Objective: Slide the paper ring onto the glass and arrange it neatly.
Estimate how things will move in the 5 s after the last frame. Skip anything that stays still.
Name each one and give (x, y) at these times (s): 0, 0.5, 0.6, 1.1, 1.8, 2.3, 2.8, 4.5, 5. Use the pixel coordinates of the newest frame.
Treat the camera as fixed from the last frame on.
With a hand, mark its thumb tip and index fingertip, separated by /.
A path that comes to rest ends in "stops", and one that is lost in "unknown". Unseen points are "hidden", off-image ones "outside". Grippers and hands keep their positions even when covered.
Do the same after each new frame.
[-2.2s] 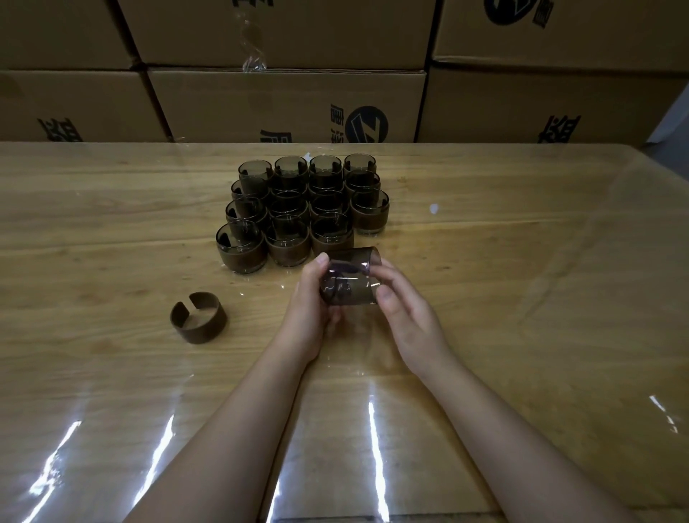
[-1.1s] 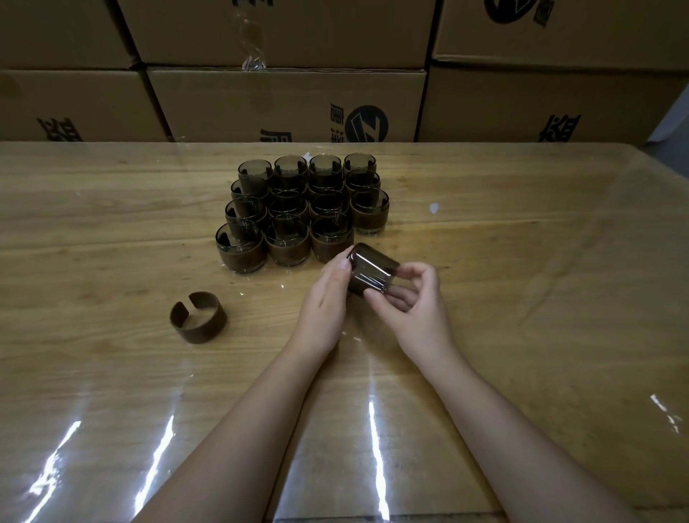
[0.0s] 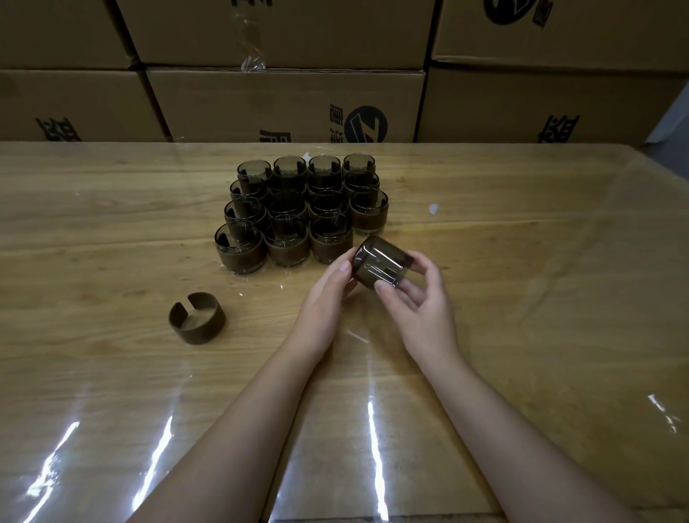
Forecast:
smoky tinted glass cup: (381, 264) (356, 287) (357, 288) (360, 286) (380, 294) (380, 299) (379, 287) hidden hidden
left hand: (353, 262)/(366, 246) (363, 270)/(363, 246) (363, 271)/(363, 249) (360, 268)/(366, 263) (374, 276)/(379, 264) (394, 288)/(387, 248) (371, 264)/(399, 298) unknown
right hand: (376, 286)/(401, 254) (357, 298)/(364, 270) (368, 291)/(362, 283) (365, 293)/(371, 260) (384, 282)/(380, 272) (394, 266)/(352, 290) (378, 283)/(392, 237) (242, 289)/(240, 261) (226, 296)/(229, 296)

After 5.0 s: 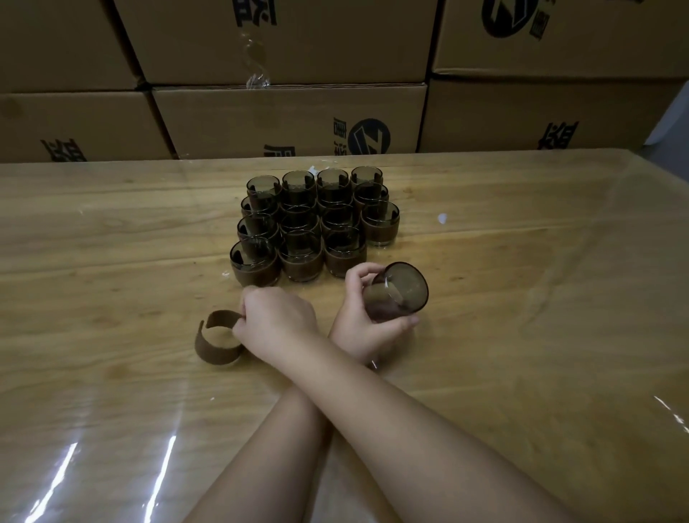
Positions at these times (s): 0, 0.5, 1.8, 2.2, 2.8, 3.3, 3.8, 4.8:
smoky tinted glass cup: hidden (375, 284) (392, 297) (396, 295) (398, 298) (399, 292) (402, 291) (406, 310)
brown split paper ring: (222, 338) (402, 262) (391, 292) (394, 292) (394, 295) (400, 295) (403, 294) (408, 300)
right hand: (244, 315)/(246, 314) (408, 260)/(422, 253) (414, 288)/(400, 259) (429, 276)/(401, 270) (422, 278)/(399, 285) (419, 278)/(395, 274) (423, 271)/(397, 264) (418, 281)/(425, 256)

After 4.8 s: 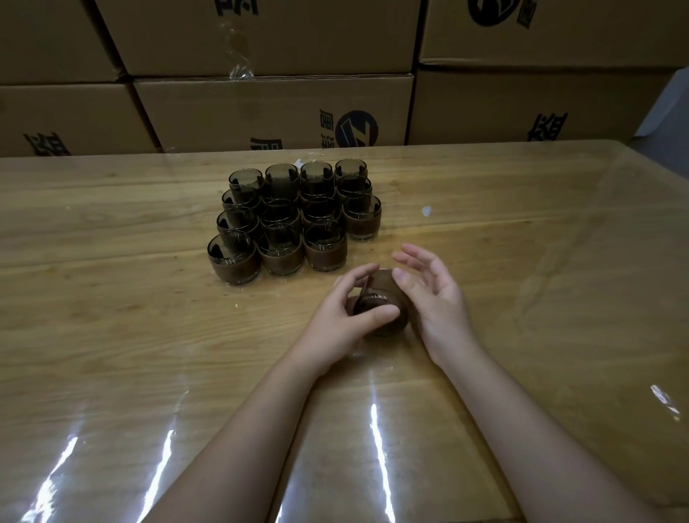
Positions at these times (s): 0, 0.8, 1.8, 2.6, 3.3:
smoky tinted glass cup: (381, 303) (363, 272) (368, 273) (376, 278) (372, 246)
brown split paper ring: (382, 292) (363, 271) (368, 274) (375, 287) (372, 253)
left hand: (399, 315)/(381, 265) (358, 285)/(351, 245) (360, 282)/(353, 248) (377, 303)/(356, 255) (400, 331)/(387, 339)
right hand: (393, 274)/(401, 249) (365, 302)/(380, 249) (384, 279)/(382, 247) (369, 304)/(383, 253) (357, 255)/(385, 228)

